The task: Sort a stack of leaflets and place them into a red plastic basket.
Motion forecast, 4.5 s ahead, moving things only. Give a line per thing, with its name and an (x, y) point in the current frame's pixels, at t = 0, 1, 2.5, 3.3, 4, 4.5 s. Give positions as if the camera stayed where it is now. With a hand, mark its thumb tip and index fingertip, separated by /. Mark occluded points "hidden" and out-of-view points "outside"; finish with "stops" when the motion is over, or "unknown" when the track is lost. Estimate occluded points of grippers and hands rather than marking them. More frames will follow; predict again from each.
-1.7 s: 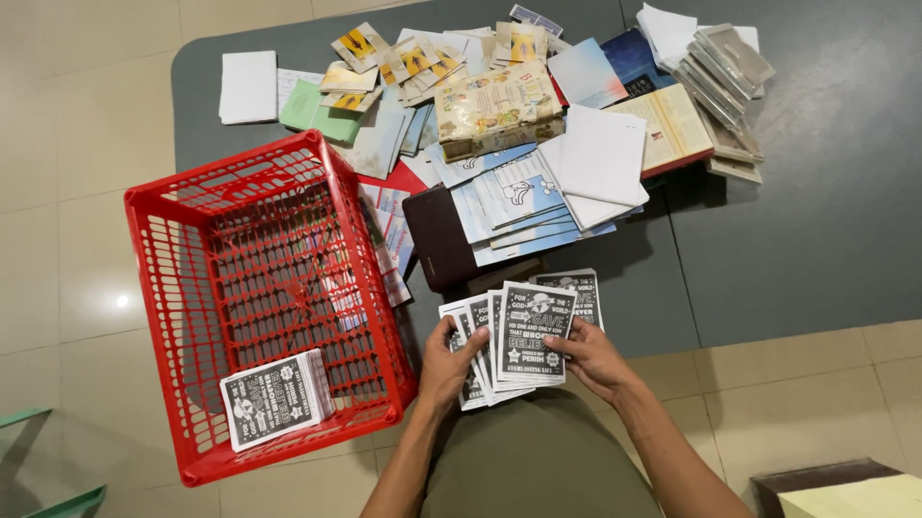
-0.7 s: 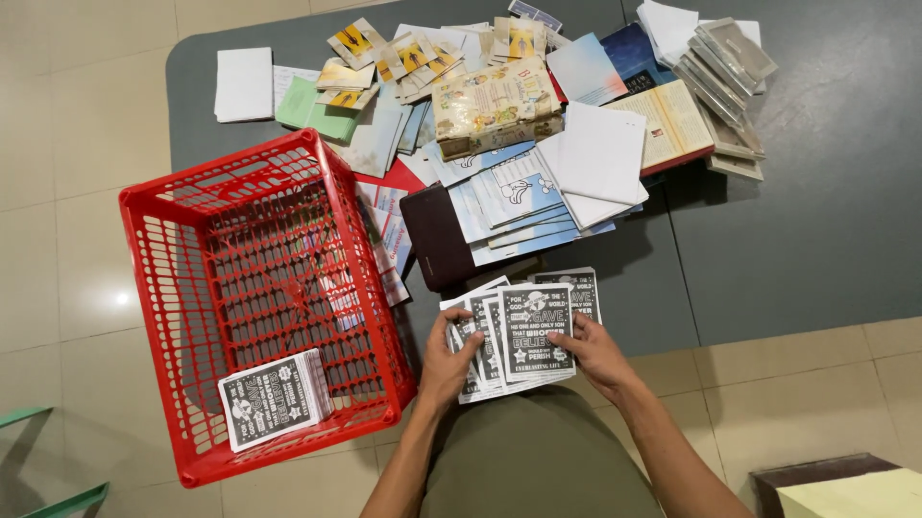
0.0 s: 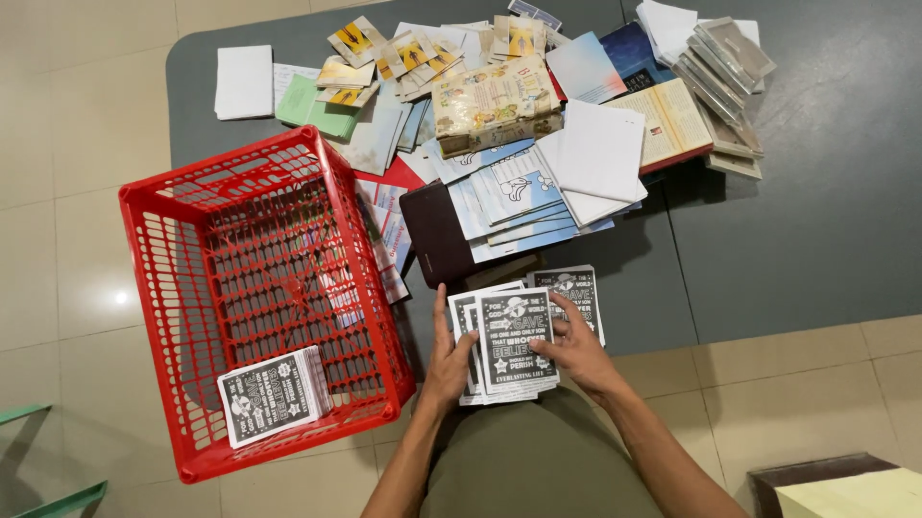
stack of black-and-white leaflets: (509, 342) (452, 379) (207, 451) (220, 446) (220, 447) (190, 422)
left hand: (473, 332)/(441, 284) (413, 349)/(390, 308) (176, 424)/(185, 393) (190, 423)/(189, 382) (192, 414)/(201, 388) (161, 401)/(159, 377)
right hand: (532, 341)/(553, 297) (468, 334)/(481, 294) (216, 406)/(218, 381) (225, 401)/(238, 376) (233, 407)/(244, 384) (208, 408)/(226, 350)

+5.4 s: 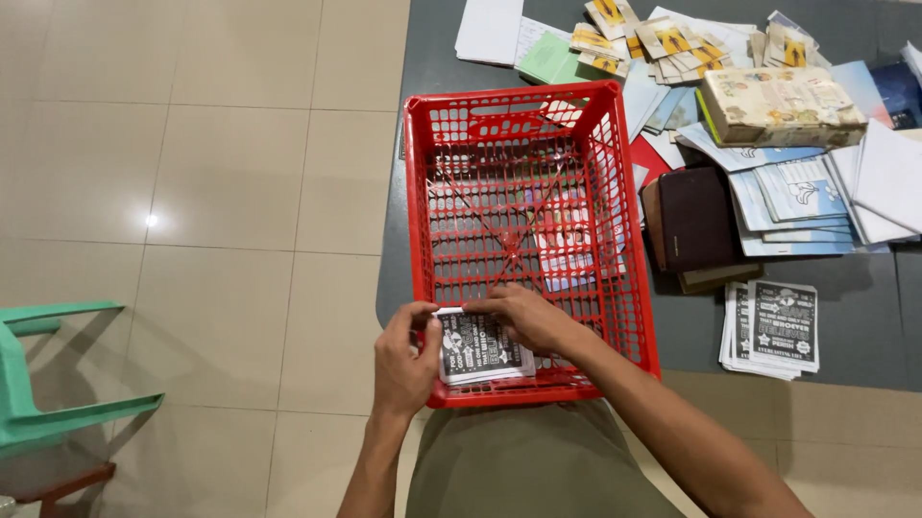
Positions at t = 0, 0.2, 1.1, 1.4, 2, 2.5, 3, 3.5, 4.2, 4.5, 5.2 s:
left hand: (435, 319)/(433, 309) (470, 320)/(470, 297) (492, 326)/(485, 313) (493, 327)/(483, 315) (468, 344)/(479, 298) (447, 376)/(484, 295) (464, 352)/(481, 298) (482, 352)/(466, 314) (493, 313)/(478, 300) (503, 309)/(480, 302) (509, 304)/(482, 302)
right hand: (503, 327)/(467, 304) (510, 327)/(472, 307) (544, 381)/(542, 375) (548, 381)/(538, 378) (513, 350)/(492, 298) (523, 379)/(493, 300) (513, 373)/(489, 299) (504, 347)/(499, 311) (551, 329)/(542, 320) (533, 340)/(523, 307) (539, 345)/(515, 321)

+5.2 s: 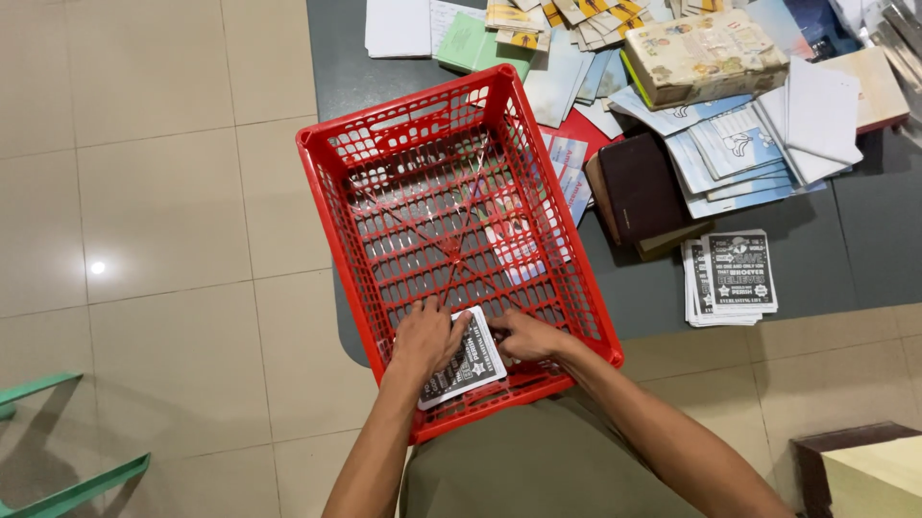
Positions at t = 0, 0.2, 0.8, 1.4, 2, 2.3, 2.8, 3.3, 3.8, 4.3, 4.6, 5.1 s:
stack of black-and-white leaflets: (739, 270) (739, 270) (739, 270) (739, 270) (739, 270) (739, 270) (739, 270) (739, 270) (739, 270) (738, 272) (729, 271) (762, 284)
left hand: (468, 314)/(441, 315) (465, 313)/(441, 317) (469, 318)/(440, 316) (462, 309)/(435, 315) (459, 304)/(436, 310) (457, 302)/(433, 312) (457, 305)/(433, 325) (461, 307)/(435, 327) (522, 287)/(494, 277) (704, 269)/(694, 250) (837, 290)/(828, 276) (785, 290)/(758, 276)
right hand: (507, 349)/(479, 327) (506, 341)/(488, 333) (510, 350)/(483, 346) (503, 344)/(488, 313) (502, 344)/(492, 297) (508, 344)/(492, 296) (501, 326)/(497, 302) (552, 336)/(540, 313) (617, 329)/(602, 314) (774, 286)/(805, 272) (779, 288)/(782, 278) (823, 297)/(812, 293)

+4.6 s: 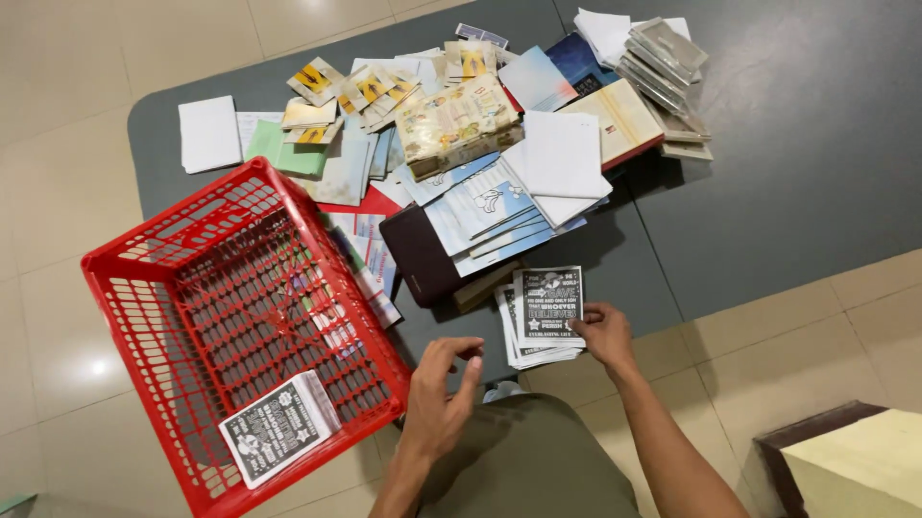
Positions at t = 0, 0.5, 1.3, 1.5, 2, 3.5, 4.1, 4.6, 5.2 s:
stack of black-and-white leaflets: (550, 305) (556, 321) (534, 335) (531, 333) (526, 346) (532, 389) (530, 388) (530, 389) (482, 382)
left hand: (476, 359)/(478, 343) (523, 339)/(515, 324) (508, 332)/(471, 296) (505, 338)/(505, 326) (509, 340)/(502, 324) (516, 366)/(498, 338) (514, 365)/(494, 334) (515, 370)/(494, 340) (469, 367)/(443, 343)
right hand: (571, 322)/(579, 310) (587, 331)/(583, 328) (577, 337)/(572, 327) (568, 337)/(568, 332) (550, 353)/(555, 349) (545, 353)/(535, 331) (539, 351)/(528, 327) (543, 348)/(536, 329) (569, 326)/(580, 307)

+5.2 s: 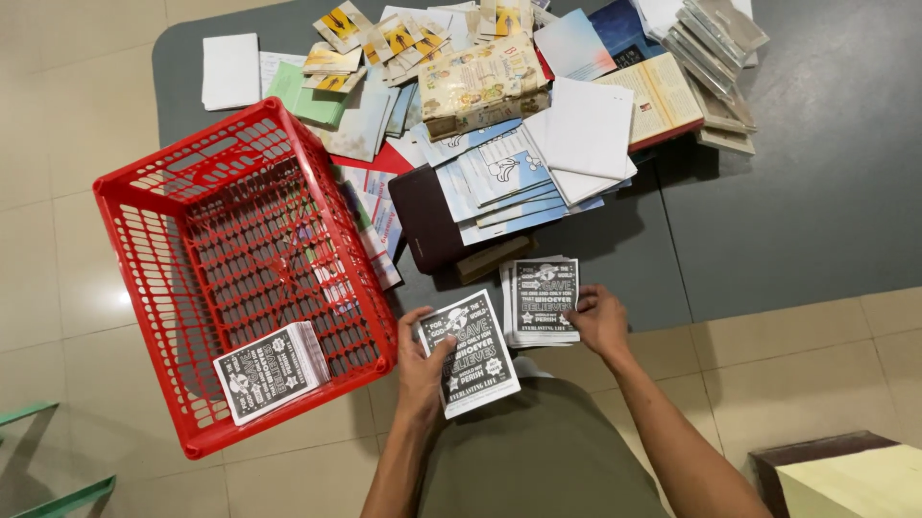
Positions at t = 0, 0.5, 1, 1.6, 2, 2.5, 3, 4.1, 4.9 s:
stack of black-and-white leaflets: (468, 354) (475, 350) (468, 349) (463, 346) (474, 343) (467, 344) (468, 343) (470, 344) (497, 349)
thin bunch of black-and-white leaflets: (546, 298) (532, 316) hidden hidden hidden hidden hidden hidden hidden
thin bunch of black-and-white leaflets: hidden hidden (541, 301) (563, 289) hidden hidden hidden hidden hidden
thin bunch of black-and-white leaflets: hidden hidden hidden hidden (544, 298) (560, 295) (575, 289) (518, 323) hidden
left hand: (454, 336)/(431, 310) (464, 324)/(466, 322) (448, 335)/(416, 291) (450, 328)/(454, 319) (455, 336)/(431, 290) (443, 339)/(413, 289) (449, 335)/(460, 319) (459, 329)/(430, 286) (459, 335)/(444, 300)
right hand: (566, 311)/(580, 294) (563, 323)/(563, 315) (555, 311)/(581, 290) (588, 302)/(587, 295) (545, 308)/(563, 296) (580, 301)/(588, 300) (602, 298)/(599, 291) (543, 324)/(536, 317) (517, 337)/(528, 287)

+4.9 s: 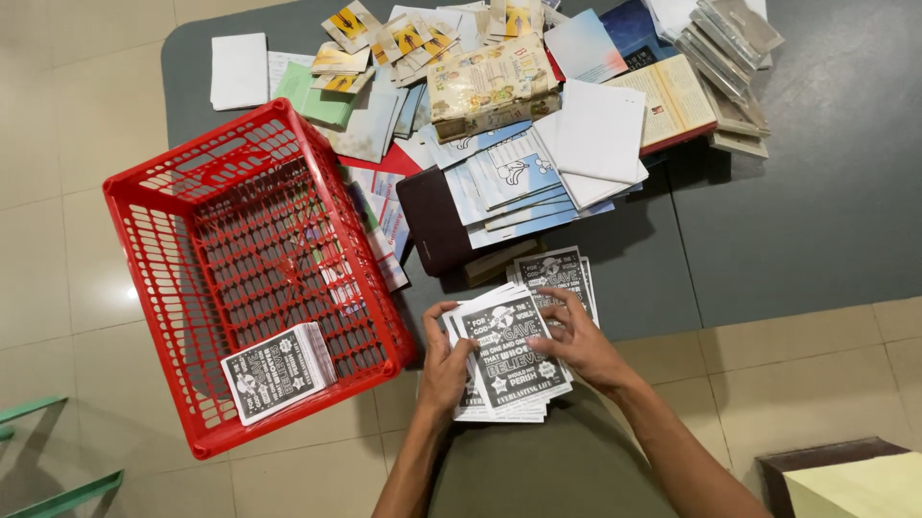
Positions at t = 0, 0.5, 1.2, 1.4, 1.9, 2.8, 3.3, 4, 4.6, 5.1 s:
stack of black-and-white leaflets: (507, 355) (513, 369) (512, 381) (513, 381) (514, 375) (516, 376) (518, 378) (484, 359) (465, 348) (488, 349)
thin bunch of black-and-white leaflets: (555, 282) (555, 282) (555, 282) (555, 282) (555, 282) (555, 282) (555, 282) (548, 298) (570, 295) (532, 311)
left hand: (470, 341)/(454, 305) (481, 351)/(463, 316) (480, 351)/(470, 325) (483, 353)/(472, 326) (483, 347)/(466, 316) (500, 361)/(471, 314) (499, 360)/(473, 320) (471, 345)/(445, 301) (451, 333)/(424, 302) (484, 319)/(484, 318)
right hand: (529, 344)/(540, 293) (521, 340)/(520, 297) (520, 338)/(514, 315) (519, 337)/(513, 321) (518, 331)/(515, 316) (514, 331)/(510, 318) (514, 331)/(509, 319) (566, 312)/(588, 285) (592, 306)/(590, 299) (557, 322)/(554, 311)

